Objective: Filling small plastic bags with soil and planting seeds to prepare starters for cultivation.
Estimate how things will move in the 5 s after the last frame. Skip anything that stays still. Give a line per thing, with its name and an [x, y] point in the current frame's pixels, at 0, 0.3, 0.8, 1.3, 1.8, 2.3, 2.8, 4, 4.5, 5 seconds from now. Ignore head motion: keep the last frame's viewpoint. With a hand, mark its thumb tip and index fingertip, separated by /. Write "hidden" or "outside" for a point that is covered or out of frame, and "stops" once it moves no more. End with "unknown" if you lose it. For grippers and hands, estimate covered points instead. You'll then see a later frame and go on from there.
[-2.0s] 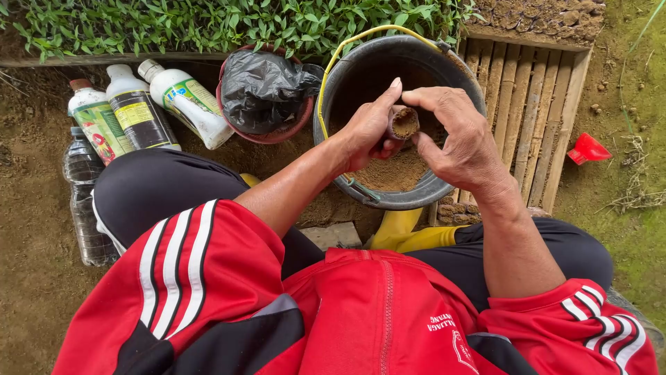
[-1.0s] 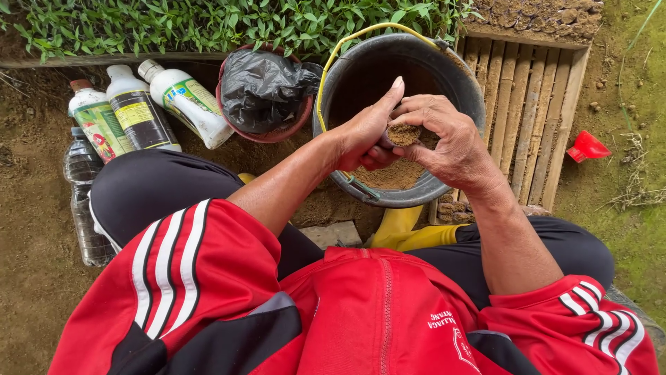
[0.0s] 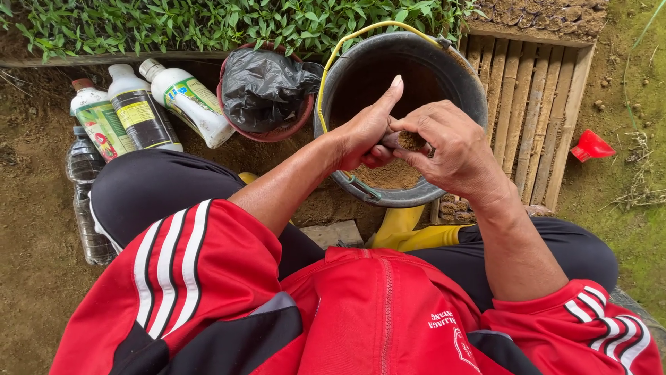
small soil-filled plastic bag: [405, 141] [403, 147] [436, 130] [484, 178] [508, 201] [487, 204] [483, 212] hidden [510, 219] hidden
left hand: [402, 75]/[399, 138] [405, 80]/[407, 143] [408, 94]/[409, 118] [411, 146]/[408, 117] [410, 145]/[403, 121] [415, 146]/[405, 122] [413, 143]/[406, 121] [413, 147]/[404, 124] [412, 144]/[404, 125] [388, 133]/[400, 128]
right hand: [387, 150]/[393, 126] [390, 152]/[393, 129] [432, 136]/[439, 121] [575, 170]/[574, 180] [507, 207]/[504, 202] [490, 205]/[486, 201] [498, 217]/[482, 200] [495, 213]/[484, 192] [535, 210]/[522, 203] [559, 196]/[556, 202]

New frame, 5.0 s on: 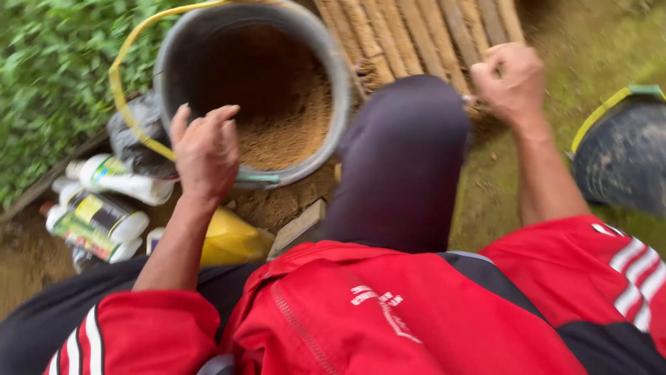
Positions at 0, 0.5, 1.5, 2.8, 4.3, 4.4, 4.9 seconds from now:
small clear plastic seedling bag: hidden hidden hidden [138, 116] [185, 64] [188, 68] [188, 72]
left hand: [225, 121]/[233, 109] [249, 164]/[243, 142] [173, 116]/[190, 129] [169, 126]/[171, 120] [127, 91]/[135, 90] [159, 88]/[163, 79] [173, 77]/[180, 76]
right hand: [485, 64]/[487, 72] [320, 21]/outside [241, 81]/[235, 51] [137, 122]/[118, 111] [184, 66]/[184, 68] [188, 73]/[185, 75] [191, 56]/[195, 52]

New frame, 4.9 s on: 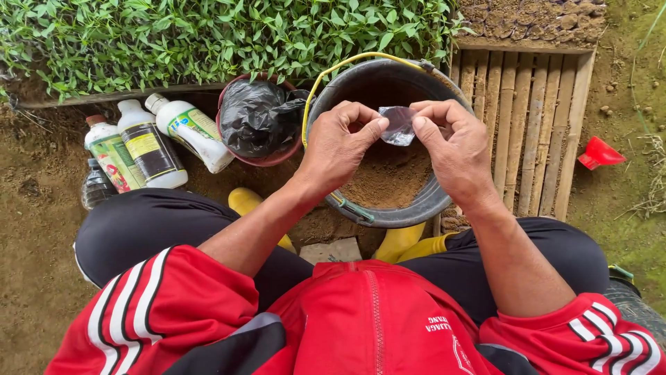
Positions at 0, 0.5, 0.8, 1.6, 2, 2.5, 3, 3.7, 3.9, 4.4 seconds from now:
small clear plastic seedling bag: [398, 125] [388, 122] [386, 118] [390, 123] [391, 126] [399, 113] [403, 115] [399, 108] [379, 98] [384, 99]
left hand: [383, 122]/[383, 121] [372, 117]/[374, 116] [372, 116]/[374, 115] [371, 118]/[375, 117] [385, 123]/[390, 119] [385, 121]/[392, 101] [386, 125]/[393, 105] [381, 127]/[397, 101] [375, 125]/[384, 94] [383, 135]/[387, 94]
right hand: [414, 119]/[413, 115] [408, 114]/[404, 119] [405, 117]/[397, 117] [401, 119]/[404, 126] [400, 121]/[401, 125] [413, 115]/[404, 118] [415, 111]/[411, 110] [416, 109]/[411, 104] [381, 130]/[395, 102] [328, 166]/[338, 151]

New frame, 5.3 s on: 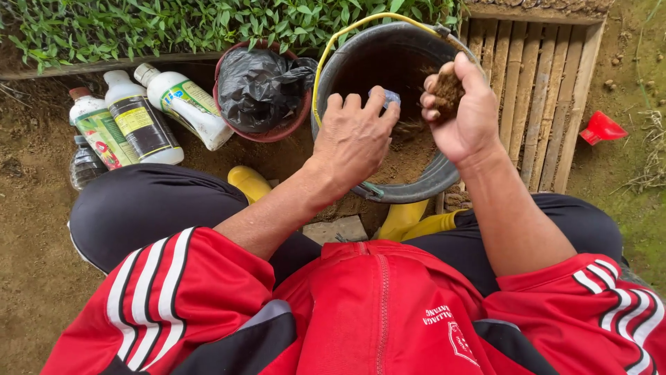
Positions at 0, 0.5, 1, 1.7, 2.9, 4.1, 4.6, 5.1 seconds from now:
small clear plastic seedling bag: [388, 100] [400, 116] [399, 117] [393, 109] [395, 106] [392, 103] [406, 113] [407, 111]
left hand: [383, 130]/[389, 103] [392, 142]/[394, 131] [391, 138]/[397, 125] [386, 135]/[397, 125] [390, 140]/[397, 112] [388, 132]/[399, 111] [390, 132]/[402, 124] [396, 125]/[404, 122]
right hand: [457, 58]/[446, 77] [469, 42]/[448, 72] [465, 47]/[445, 83] [448, 60]/[426, 85] [410, 154]/[410, 153] [432, 95]/[424, 99] [466, 53]/[447, 76] [461, 58]/[441, 88]

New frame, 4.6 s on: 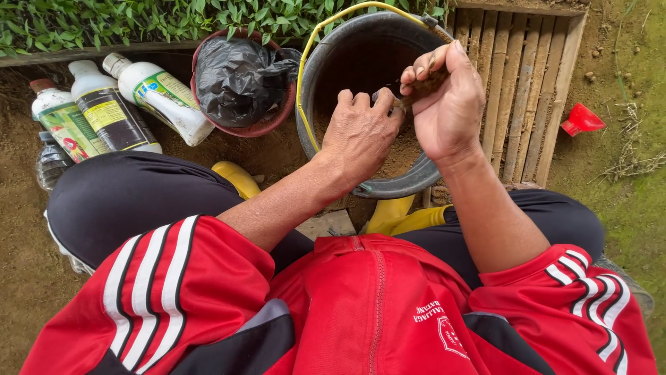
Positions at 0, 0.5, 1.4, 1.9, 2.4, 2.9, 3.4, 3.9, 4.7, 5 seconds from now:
small clear plastic seedling bag: [393, 105] [395, 104] [386, 96] [383, 95] [392, 95] [402, 88] [391, 102] [386, 90] [378, 89] [377, 84]
left hand: [378, 125]/[389, 117] [384, 118]/[392, 115] [378, 117]/[387, 104] [377, 115]/[384, 107] [389, 113]/[397, 101] [367, 52]/[385, 85] [384, 75]/[389, 102] [382, 71]/[383, 90] [378, 70]/[388, 80] [373, 66]/[393, 78]
right hand: [455, 44]/[435, 69] [450, 50]/[430, 81] [426, 97]/[393, 87] [417, 100]/[389, 87] [382, 100]/[376, 83] [382, 94]/[384, 75] [375, 110]/[379, 88] [395, 102]/[391, 88] [349, 165]/[357, 148] [359, 140]/[360, 142]

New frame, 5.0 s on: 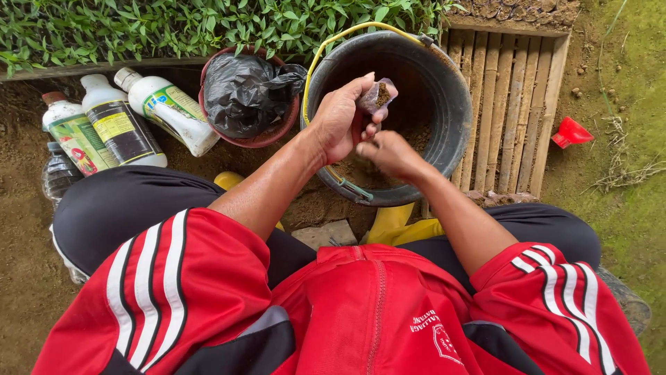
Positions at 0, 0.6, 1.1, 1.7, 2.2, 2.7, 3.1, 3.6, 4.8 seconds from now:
small clear plastic seedling bag: [378, 96] [380, 102] [402, 117] [403, 117] [403, 118] [386, 97] [379, 96] [384, 103] [392, 124]
left hand: [374, 79]/[393, 90] [379, 78]/[394, 101] [401, 92]/[408, 118] [404, 92]/[409, 116] [405, 92]/[406, 120] [388, 74]/[393, 100] [383, 69]/[385, 96] [386, 75]/[388, 102] [386, 58]/[383, 118]
right hand: [360, 150]/[360, 152] [455, 60]/[444, 91] [489, 41]/[465, 84] [484, 50]/[462, 94] [485, 51]/[463, 98] [431, 83]/[416, 84] [418, 95]/[387, 91] [408, 119]/[396, 79] [374, 140]/[377, 103]

